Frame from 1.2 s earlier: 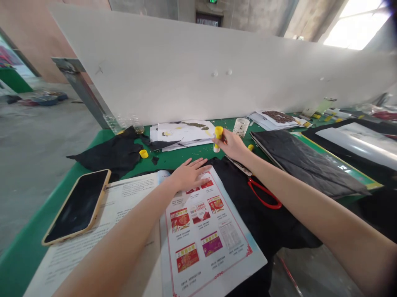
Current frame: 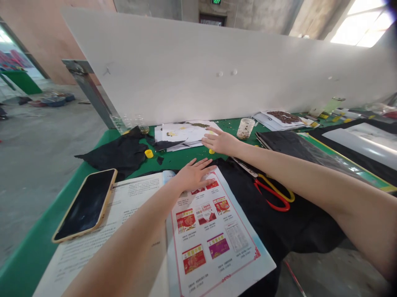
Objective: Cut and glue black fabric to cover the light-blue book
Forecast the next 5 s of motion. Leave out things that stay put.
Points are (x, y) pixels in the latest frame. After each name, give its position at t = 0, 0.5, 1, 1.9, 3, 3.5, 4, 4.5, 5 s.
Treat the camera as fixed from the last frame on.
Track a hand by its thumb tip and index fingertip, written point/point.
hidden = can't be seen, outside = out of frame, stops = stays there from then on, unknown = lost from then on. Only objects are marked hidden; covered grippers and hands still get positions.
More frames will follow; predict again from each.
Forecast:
right hand: (212, 145)/(204, 148) (221, 159)/(216, 159) (222, 157)/(221, 161) (225, 155)/(222, 155) (218, 156)/(222, 160) (224, 172)/(217, 169) (220, 171)/(214, 159) (218, 174)/(212, 163) (215, 176)/(211, 164)

